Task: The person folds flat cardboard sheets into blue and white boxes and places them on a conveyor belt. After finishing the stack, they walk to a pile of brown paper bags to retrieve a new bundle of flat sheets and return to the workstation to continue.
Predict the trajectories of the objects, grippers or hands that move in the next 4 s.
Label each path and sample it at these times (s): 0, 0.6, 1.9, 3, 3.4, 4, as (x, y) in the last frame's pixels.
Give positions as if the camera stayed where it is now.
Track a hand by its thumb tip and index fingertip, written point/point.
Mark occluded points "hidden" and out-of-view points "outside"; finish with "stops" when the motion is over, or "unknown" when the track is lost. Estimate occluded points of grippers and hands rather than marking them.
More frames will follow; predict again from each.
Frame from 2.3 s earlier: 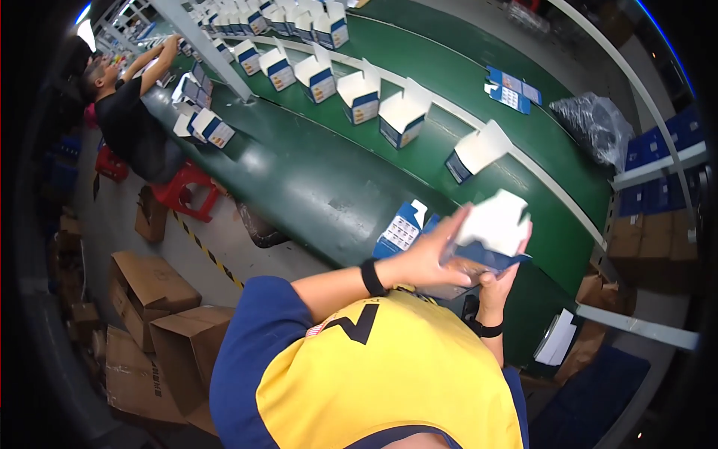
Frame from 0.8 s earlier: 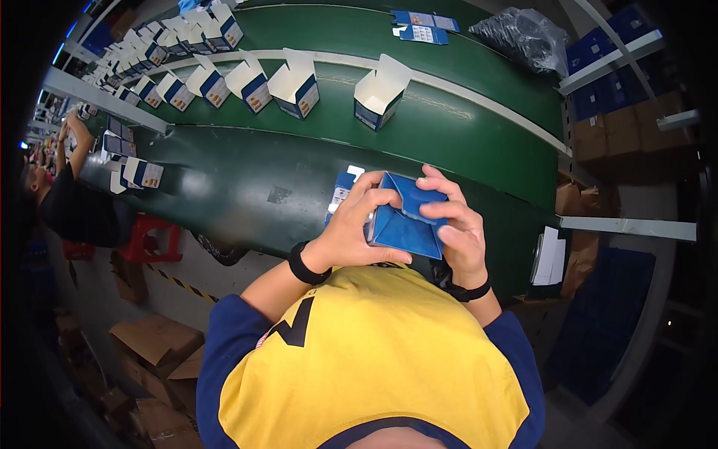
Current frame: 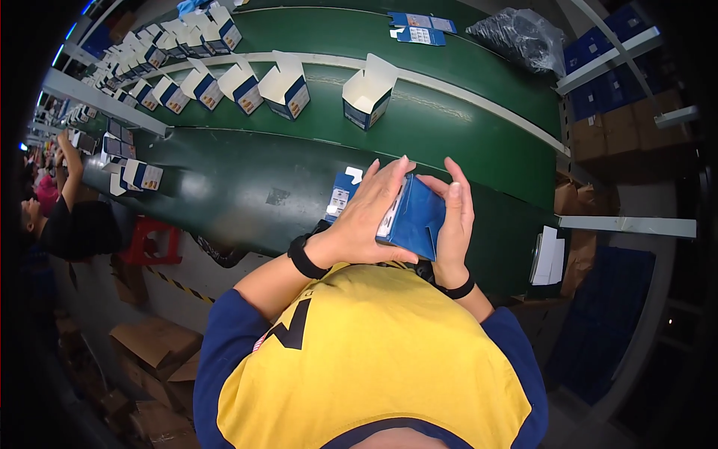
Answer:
blue and white cardboard box: (412, 216) (393, 200) (430, 91) stops
blue and white cardboard box: (346, 194) hidden (385, 210) (464, 195) (490, 194) (523, 207)
left hand: (416, 263)/(410, 165) (402, 251)/(381, 142) (364, 210)/(341, 192) (452, 204)/(441, 162) (479, 233)/(451, 145) (506, 250)/(526, 187)
right hand: (445, 186)/(433, 165) (449, 161)/(422, 134) (425, 157)/(442, 135) (462, 219)/(464, 175) (523, 239)/(523, 156) (557, 197)/(540, 145)

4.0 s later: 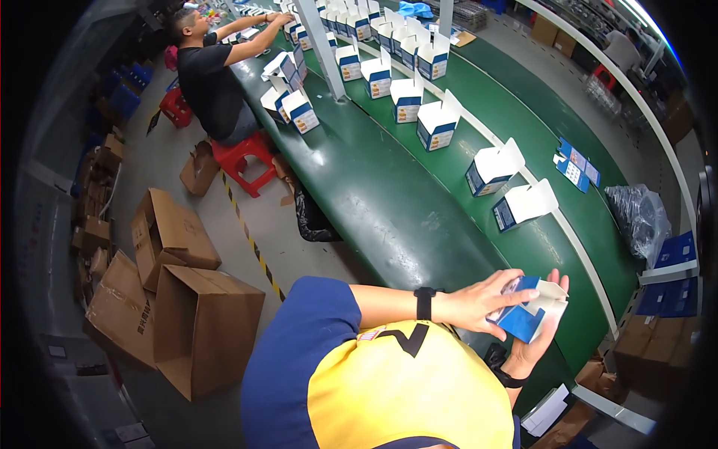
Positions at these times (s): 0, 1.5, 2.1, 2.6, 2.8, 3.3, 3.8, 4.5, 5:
blue and white cardboard box: (527, 310) (520, 321) (529, 313) (559, 354) (560, 353) (559, 349) (560, 357) (539, 306) (538, 214)
left hand: (498, 338)/(535, 292) (494, 350)/(538, 296) (516, 342)/(536, 277) (524, 391)/(581, 314) (533, 390)/(580, 306) (531, 368)/(585, 300) (524, 399)/(585, 311) (498, 304)/(531, 319) (418, 324)/(425, 298)
right hand: (552, 313)/(564, 278) (544, 307)/(546, 290) (557, 331)/(552, 312) (550, 351)/(541, 330) (562, 349)/(554, 324) (610, 368)/(620, 311) (614, 357)/(612, 302) (565, 309)/(558, 286) (529, 230)/(558, 212)

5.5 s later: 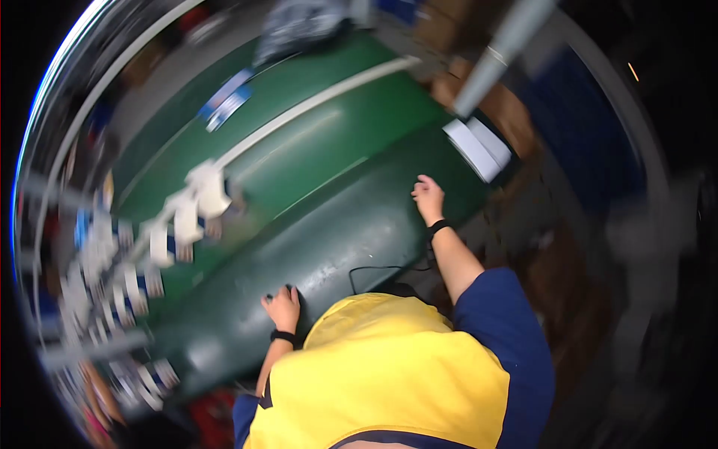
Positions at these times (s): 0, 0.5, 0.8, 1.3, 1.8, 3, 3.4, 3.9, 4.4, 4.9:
stack of flat blue and white box sheets: hidden (557, 358) (557, 358) (557, 358) (554, 360) (547, 354) (529, 367) (519, 311) (291, 302) (285, 271)
left hand: (293, 290)/(288, 296) (299, 230)/(293, 238) (323, 213)/(318, 218) (350, 242)/(349, 247) (478, 332)/(475, 328) (558, 341)/(553, 345) (539, 353)/(535, 354) (502, 333)/(510, 296) (263, 330)/(274, 311) (257, 331)/(254, 337)
right hand: (416, 184)/(419, 175) (374, 426)/(377, 425) (367, 402)/(367, 399) (530, 378)/(534, 388) (537, 364)/(544, 381) (551, 374)/(549, 368) (524, 393)/(519, 385) (530, 344)/(534, 327) (311, 273)/(311, 268) (285, 209)/(292, 213)

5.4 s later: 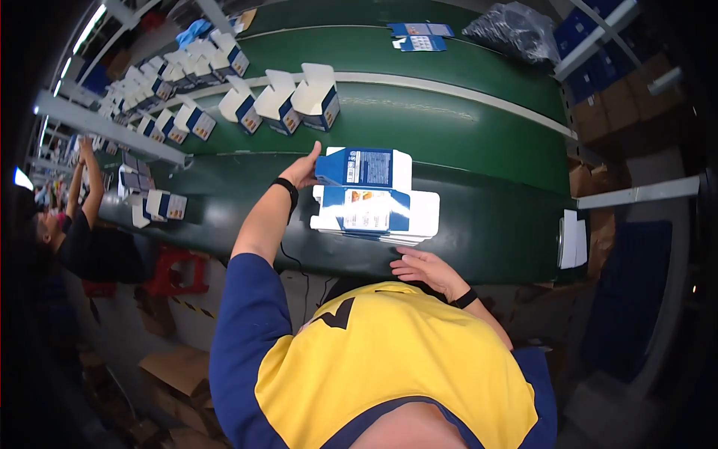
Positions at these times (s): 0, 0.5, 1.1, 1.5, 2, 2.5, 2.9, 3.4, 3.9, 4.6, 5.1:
stack of flat blue and white box sheets: (372, 195) (394, 226) (445, 276) (388, 221) (342, 211) (392, 206) (409, 218) (415, 216) (418, 215) (337, 191) (333, 193)
left hand: (320, 143)/(331, 160) (352, 176)/(367, 193) (428, 265)/(442, 242) (396, 288)/(409, 257) (372, 267)/(359, 227) (357, 211)/(334, 165) (409, 257)/(382, 207) (387, 166)/(379, 157) (400, 172)/(411, 185) (297, 169)/(289, 158) (337, 211)/(329, 195)
right hand: (406, 255)/(399, 252) (427, 250)/(416, 245) (453, 273)/(441, 256) (426, 224)/(402, 208) (389, 187)/(366, 185) (440, 233)/(454, 218) (467, 228)/(445, 227) (485, 168)/(484, 163) (460, 234)/(424, 216) (378, 182)/(369, 182) (348, 216)/(334, 201)

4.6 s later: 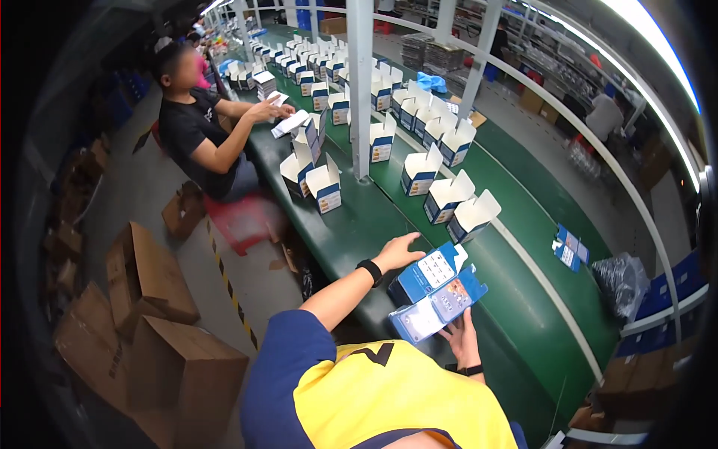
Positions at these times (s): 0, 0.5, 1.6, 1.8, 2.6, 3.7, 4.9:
left hand: (430, 252)/(426, 240) (429, 305)/(436, 289) (438, 304)/(439, 267) (437, 306)/(437, 268) (436, 297)/(437, 266) (438, 294)/(437, 296) (444, 295)/(445, 287)
right hand: (470, 310)/(457, 305) (433, 315)/(436, 296) (449, 280)/(442, 273) (447, 282)/(438, 275) (445, 279)/(436, 268) (452, 284)/(444, 270) (460, 284)/(448, 268)

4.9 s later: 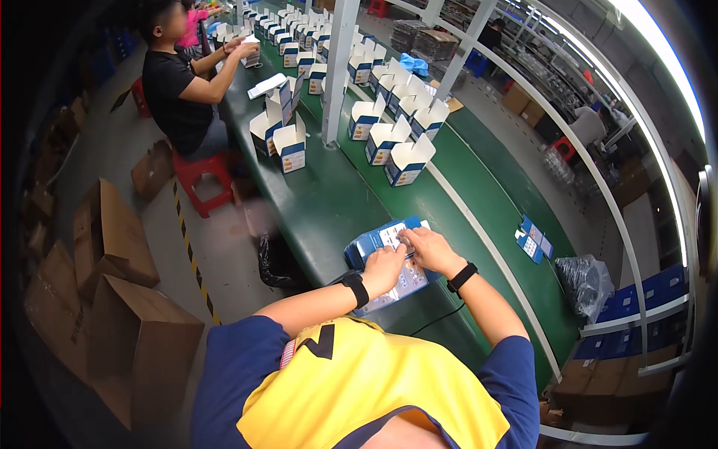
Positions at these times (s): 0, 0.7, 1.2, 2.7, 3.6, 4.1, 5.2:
left hand: (395, 262)/(397, 254) (396, 260)/(400, 250) (407, 263)/(405, 258) (385, 240)/(387, 247) (359, 244)/(358, 245) (411, 295)/(429, 274) (402, 294)/(422, 285)
right hand: (413, 254)/(402, 234) (412, 258)/(404, 245) (411, 253)/(402, 237) (392, 229)/(400, 209) (447, 233)/(453, 227) unknown

